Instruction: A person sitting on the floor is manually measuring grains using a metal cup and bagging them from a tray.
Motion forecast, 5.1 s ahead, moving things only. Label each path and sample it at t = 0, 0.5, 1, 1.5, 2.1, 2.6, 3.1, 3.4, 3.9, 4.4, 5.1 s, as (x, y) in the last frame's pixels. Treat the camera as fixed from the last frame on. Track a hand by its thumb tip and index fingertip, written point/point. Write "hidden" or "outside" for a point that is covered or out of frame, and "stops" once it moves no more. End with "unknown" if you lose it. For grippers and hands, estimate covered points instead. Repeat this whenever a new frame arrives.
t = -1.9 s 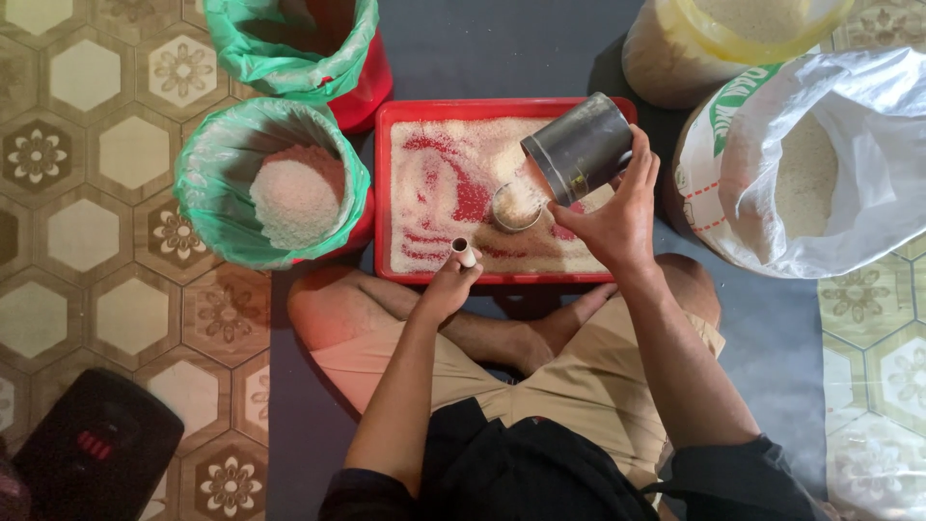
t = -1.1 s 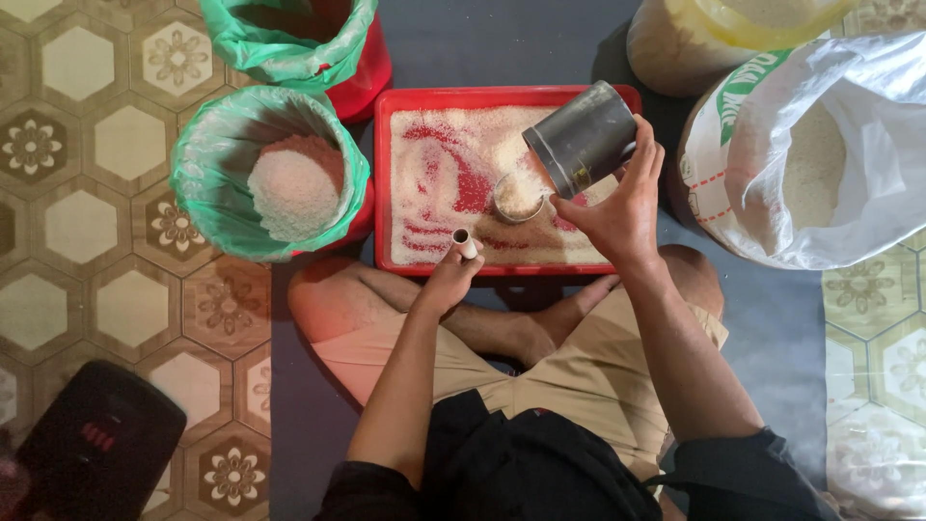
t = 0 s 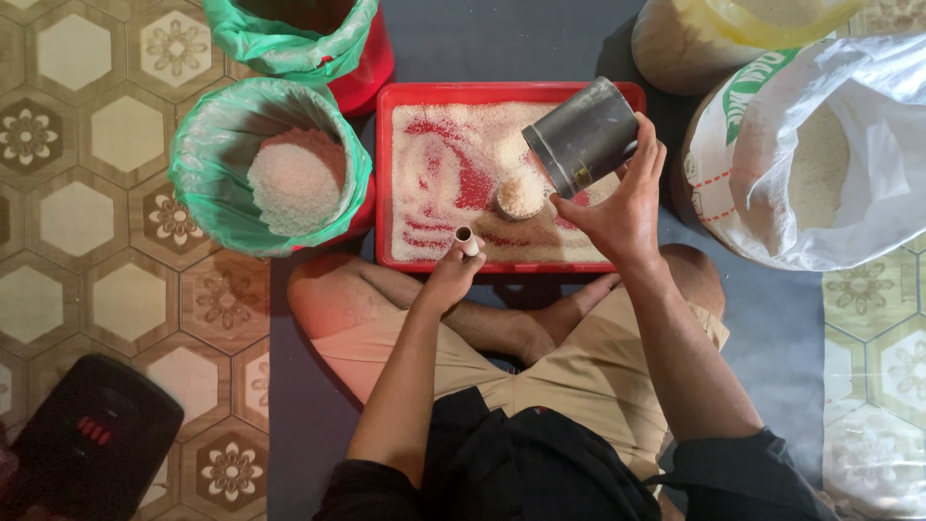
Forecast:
large dark metal mug: (582, 136) (575, 137) (573, 136) (575, 135) (613, 125) (622, 184) (627, 176) stops
short white pipe: (467, 240) (466, 242) (467, 242) (466, 243) (465, 243) (487, 200) (530, 213) (528, 215) (518, 204) (485, 187) (507, 193)
left hand: (485, 258)/(484, 246) (484, 258)/(483, 246) (487, 259)/(484, 246) (485, 260)/(484, 248) (483, 260)/(480, 248) (488, 225)/(475, 208) (524, 243)/(515, 227) (532, 240)/(513, 239) (521, 228)/(501, 215) (495, 215)/(476, 203) (513, 218)/(499, 208)
right hand: (553, 201)/(639, 110) (550, 204)/(633, 112) (549, 204)/(631, 111) (552, 200)/(635, 106) (575, 172)/(673, 145) (604, 204)/(670, 187) (609, 198)/(662, 184) stops

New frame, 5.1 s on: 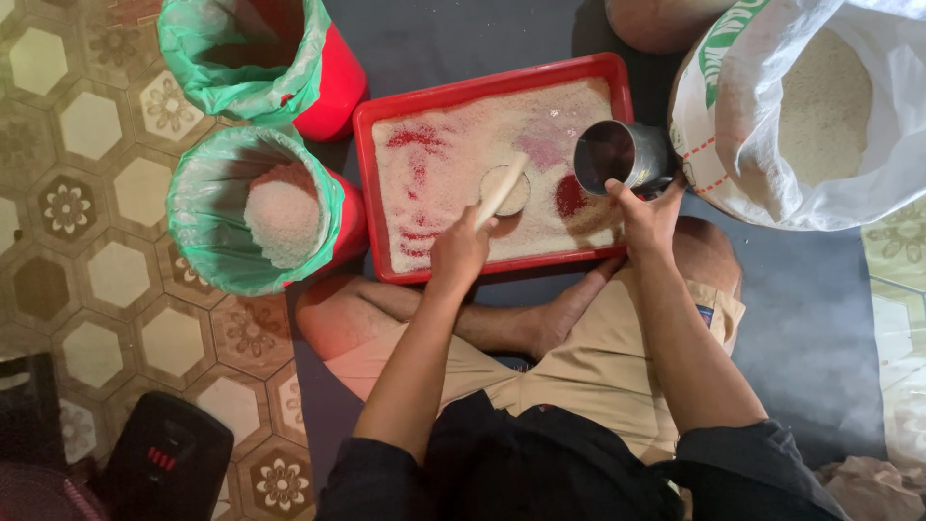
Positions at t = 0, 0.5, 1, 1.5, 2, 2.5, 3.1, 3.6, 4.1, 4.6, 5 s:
large dark metal mug: (624, 158) (624, 158) (616, 168) (610, 169) (599, 176) stops
small steel measuring cup: (503, 192) (503, 192) (498, 191) (329, 167) (234, 204) (224, 210) (245, 203) (248, 204) (242, 201) (242, 205) (240, 209)
short white pipe: (499, 192) (523, 234) (505, 243) stops
left hand: (499, 220)/(487, 211) (520, 241)/(472, 205) (518, 214)/(476, 169) (376, 175)/(286, 145) (233, 200)/(184, 191) (210, 201)/(195, 175) (213, 204)/(207, 191) (212, 206)/(211, 193) (204, 201)/(212, 184) (203, 188)/(205, 187) (204, 188)/(205, 189)
right hand: (602, 184)/(663, 159) (602, 185)/(664, 161) (602, 193)/(660, 170) (600, 193)/(654, 173) (594, 203)/(646, 166) (596, 199)/(656, 164) (596, 200)/(655, 168) (593, 203)/(654, 165) (603, 194)/(648, 167) (586, 194)/(649, 171) (586, 196)/(649, 173)

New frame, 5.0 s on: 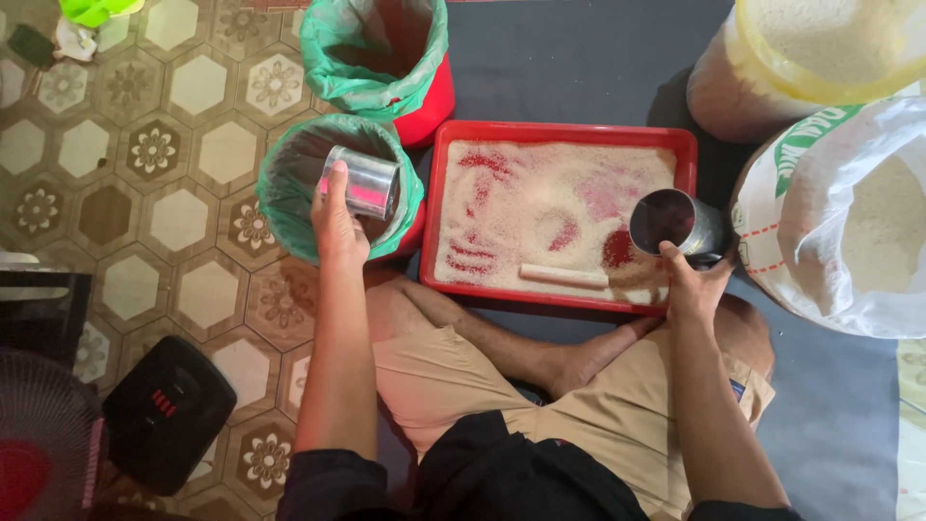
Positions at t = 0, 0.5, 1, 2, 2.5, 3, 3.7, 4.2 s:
left hand: (339, 158)/(333, 161) (345, 159)/(338, 157) (345, 159)/(337, 156) (340, 172)/(342, 162) (334, 173)/(344, 160) (337, 173)/(341, 162) (334, 174)/(345, 164) (326, 176)/(339, 170)

